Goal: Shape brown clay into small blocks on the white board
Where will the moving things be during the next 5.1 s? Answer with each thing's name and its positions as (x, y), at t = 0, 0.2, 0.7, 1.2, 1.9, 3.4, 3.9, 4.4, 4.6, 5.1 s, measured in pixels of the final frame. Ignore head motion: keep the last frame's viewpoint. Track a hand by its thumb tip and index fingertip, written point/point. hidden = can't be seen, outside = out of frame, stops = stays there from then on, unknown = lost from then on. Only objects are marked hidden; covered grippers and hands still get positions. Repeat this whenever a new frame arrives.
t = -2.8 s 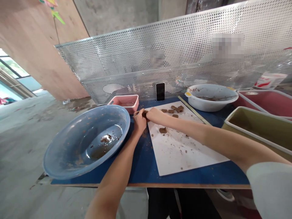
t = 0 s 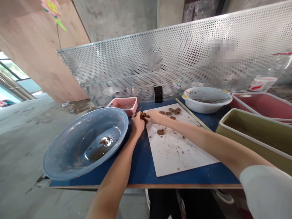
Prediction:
small brown clay piece: hidden hidden (152, 110) (178, 120) (171, 125) (172, 126) stops
left hand: (140, 119)/(143, 113) (140, 120)/(143, 113) (139, 120)/(143, 112) (144, 120)/(148, 111) (171, 123)/(169, 128) (172, 126)/(172, 127) (172, 126)/(169, 131) (171, 124)/(167, 131) (171, 123)/(168, 132) (173, 126)/(172, 129)
right hand: (145, 118)/(148, 120) (145, 118)/(147, 120) (148, 111)/(150, 115) (174, 122)/(172, 120) (172, 129)/(168, 127) (172, 129)/(169, 125) (171, 130)/(168, 129) (172, 131)/(169, 130) (172, 129)/(170, 128) (173, 127)/(170, 128)

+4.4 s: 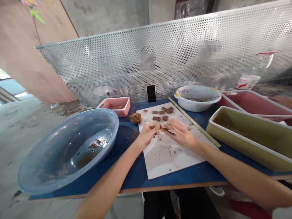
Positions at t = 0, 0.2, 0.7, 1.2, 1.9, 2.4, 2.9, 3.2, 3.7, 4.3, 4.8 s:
small brown clay piece: (163, 128) (163, 127) (164, 128) (177, 115) (174, 121) stops
left hand: (162, 125)/(159, 132) (162, 124)/(159, 133) (164, 127)/(164, 130) (153, 120)/(153, 124) (149, 139)/(153, 131) (149, 139)/(152, 132) (146, 138)/(152, 130) (148, 140)/(152, 133) (146, 139)/(151, 131) (148, 140)/(153, 134) (147, 141)/(154, 134)
right hand: (163, 132)/(160, 131) (163, 130)/(161, 129) (164, 128)/(162, 129) (172, 117)/(171, 120) (169, 120)/(171, 125) (169, 121)/(171, 126) stops

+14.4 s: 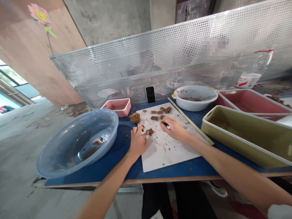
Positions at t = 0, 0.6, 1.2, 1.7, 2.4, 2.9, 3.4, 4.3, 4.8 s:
small brown clay piece: (165, 124) (164, 123) hidden hidden (165, 128) (148, 124) (148, 128) hidden hidden
left hand: (144, 137)/(149, 132) (142, 135)/(149, 128) (135, 134)/(142, 128) (135, 134)/(142, 128) (141, 122)/(145, 121) (144, 116)/(153, 113) (142, 117)/(151, 112) (144, 118)/(147, 110) (144, 119)/(151, 112)
right hand: (160, 124)/(163, 128) (159, 124)/(161, 126) (216, 122)/(213, 120) unknown

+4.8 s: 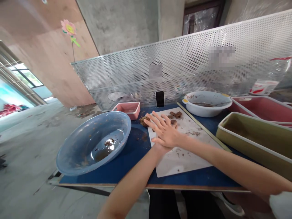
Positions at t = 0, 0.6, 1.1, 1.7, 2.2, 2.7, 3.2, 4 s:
small brown clay piece: hidden hidden hidden hidden (160, 121) (174, 123) (175, 125) (176, 123)
left hand: (157, 121)/(164, 115) (162, 124)/(172, 126) (142, 116)/(149, 109) (137, 117)/(142, 110) (144, 118)/(149, 113) (170, 121)/(164, 129) (172, 123)/(170, 129) (153, 123)/(149, 116)
right hand: (150, 138)/(146, 118) (154, 126)/(150, 111) (165, 119)/(164, 119) (154, 131)/(154, 130) (156, 124)/(155, 122) (171, 127)/(169, 118) (172, 127)/(171, 127) (172, 125)/(172, 124)

